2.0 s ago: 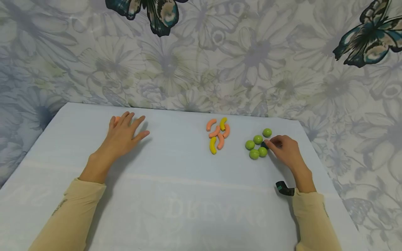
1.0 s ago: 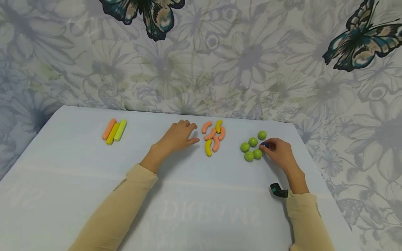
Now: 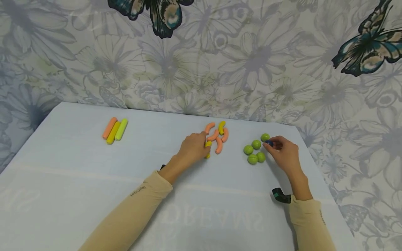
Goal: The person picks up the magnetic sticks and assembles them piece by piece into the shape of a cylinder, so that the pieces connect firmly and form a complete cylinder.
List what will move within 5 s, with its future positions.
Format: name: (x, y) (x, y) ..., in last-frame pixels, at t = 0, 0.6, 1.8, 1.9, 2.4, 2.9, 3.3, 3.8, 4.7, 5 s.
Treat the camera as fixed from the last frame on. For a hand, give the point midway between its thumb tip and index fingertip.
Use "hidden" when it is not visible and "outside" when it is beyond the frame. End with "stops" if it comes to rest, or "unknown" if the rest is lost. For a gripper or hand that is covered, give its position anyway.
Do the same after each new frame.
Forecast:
dark blue magnetic ball: (269, 143) (249, 140) (195, 131) (194, 131) (195, 132) (193, 131) (190, 129) stops
yellow curved magnetic stick: (208, 148) (192, 144) (182, 135) (182, 135) (183, 135) (182, 135) stops
pink curved magnetic stick: (209, 127) (209, 127) (209, 127) (209, 127) (209, 127) (209, 127) (203, 131) (198, 133) (202, 130) (201, 131)
left hand: (202, 146) (185, 142) (176, 134) (177, 134) (178, 134) (177, 134) (174, 133) stops
right hand: (262, 142) (241, 140) (188, 131) (188, 132) (188, 132) (197, 130) stops

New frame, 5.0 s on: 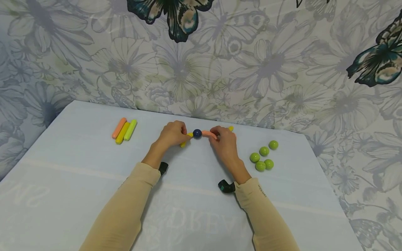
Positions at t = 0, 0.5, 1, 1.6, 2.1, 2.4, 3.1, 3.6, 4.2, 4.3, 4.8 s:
dark blue magnetic ball: (197, 133) (193, 131) (189, 127) (188, 127) (188, 127) (188, 127) (188, 128) (189, 129) stops
yellow curved magnetic stick: (187, 138) (183, 137) (181, 135) (181, 136) (182, 137) (182, 137) (183, 139) (184, 141) (188, 143) stops
pink curved magnetic stick: (210, 135) (205, 134) (201, 130) (200, 128) (201, 128) (201, 128) (201, 129) (203, 129) stops
green magnetic ball: (273, 145) (273, 145) (273, 145) (273, 145) (273, 145) (274, 145) (249, 129) (228, 130) (215, 135) stops
left hand: (181, 137) (178, 134) (176, 133) (176, 133) (177, 133) (176, 133) (177, 134) (180, 135) (189, 130) (188, 132) (190, 135)
right hand: (205, 134) (200, 135) (209, 130) (249, 125) (271, 138) (268, 142) (244, 128) (220, 130) (208, 134) stops

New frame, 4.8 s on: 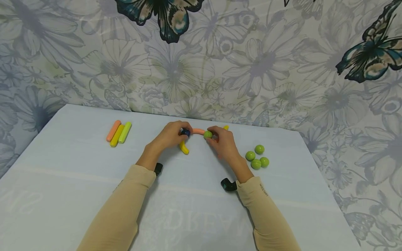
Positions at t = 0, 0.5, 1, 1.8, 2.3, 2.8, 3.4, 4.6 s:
dark blue magnetic ball: (185, 132) (182, 130) stops
pink curved magnetic stick: (198, 131) (195, 128) (191, 127) stops
green magnetic ball: (208, 135) (205, 132) (201, 129) (199, 128) stops
green magnetic ball: (259, 149) (259, 149) (259, 149) (257, 142) (234, 129) (211, 137) (199, 145) (196, 148)
right hand: (202, 134) (221, 126) (251, 138) (249, 142) (227, 128) (204, 137) (192, 146) (218, 132)

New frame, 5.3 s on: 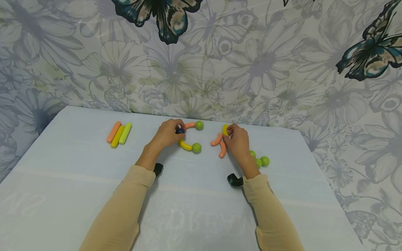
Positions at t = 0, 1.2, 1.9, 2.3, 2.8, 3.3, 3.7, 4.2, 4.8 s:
yellow curved magnetic stick: (185, 146) (185, 145) (184, 146) (184, 146) (183, 147) (180, 146) (177, 145) stops
green magnetic ball: (199, 125) (200, 125) (199, 126) (201, 127) (202, 128) (202, 129) (202, 132) (203, 135) (204, 140)
green magnetic ball: (197, 148) (196, 148) (196, 149) (196, 150) (195, 151) (190, 151) (186, 151) (183, 150) (182, 148)
yellow curved magnetic stick: (225, 130) (209, 128) (205, 129) (206, 131) (202, 139) (200, 140) (198, 144) (195, 147) (193, 150)
right hand: (220, 133) (208, 129) (203, 132) (201, 130) (198, 136) (196, 140) (194, 144) (190, 148) (192, 140)

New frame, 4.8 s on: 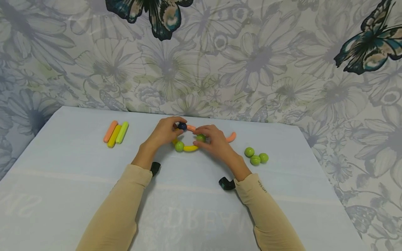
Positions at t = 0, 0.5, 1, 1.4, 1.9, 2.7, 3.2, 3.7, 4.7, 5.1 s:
dark blue magnetic ball: (182, 126) (184, 128) (191, 125) stops
yellow curved magnetic stick: (175, 141) (179, 135) (182, 129) (180, 129) stops
pink straight magnetic stick: (111, 131) (111, 131) (111, 131) (111, 131) (111, 131) (111, 131) (111, 131) (110, 129) (110, 126) (133, 116)
left hand: (180, 127) (182, 128) (182, 126) (182, 127) (180, 134) (183, 129) (175, 127) (140, 116) (104, 126) (127, 110)

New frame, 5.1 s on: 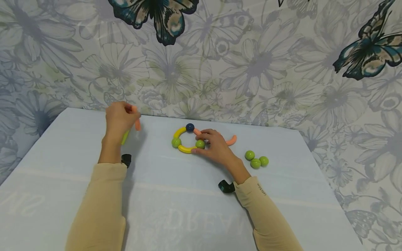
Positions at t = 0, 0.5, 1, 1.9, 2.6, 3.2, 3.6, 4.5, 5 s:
dark blue magnetic ball: (190, 128) (192, 126) (193, 126) (193, 126) (195, 127) (196, 128) (197, 135) (199, 147) (202, 145)
yellow curved magnetic stick: (180, 132) (182, 130) (183, 129) (184, 128) (184, 128) (185, 127) (186, 130) (191, 135) (196, 132)
pink curved magnetic stick: (197, 132) (199, 131) (199, 131) (200, 131) (201, 133) (199, 138) (194, 150) (189, 156) (189, 151)
green magnetic ball: (200, 144) (202, 142) (201, 143) (202, 142) (198, 144) (192, 147) (184, 151) (175, 153) (177, 145)
green magnetic ball: (177, 142) (178, 140) (178, 140) (179, 139) (177, 137) (175, 134) (175, 132) (182, 133) (188, 129)
yellow curved magnetic stick: (185, 150) (186, 148) (186, 147) (186, 147) (184, 146) (180, 145) (173, 146) (173, 142) (178, 134)
pink straight magnetic stick: (136, 118) (173, 123) (178, 128) (178, 128) (176, 125) (174, 122) (174, 121) (184, 122) (190, 118)
left hand: (131, 112) (169, 119) (174, 129) (174, 136) (172, 135) (170, 134) (170, 133) (173, 132) (164, 125)

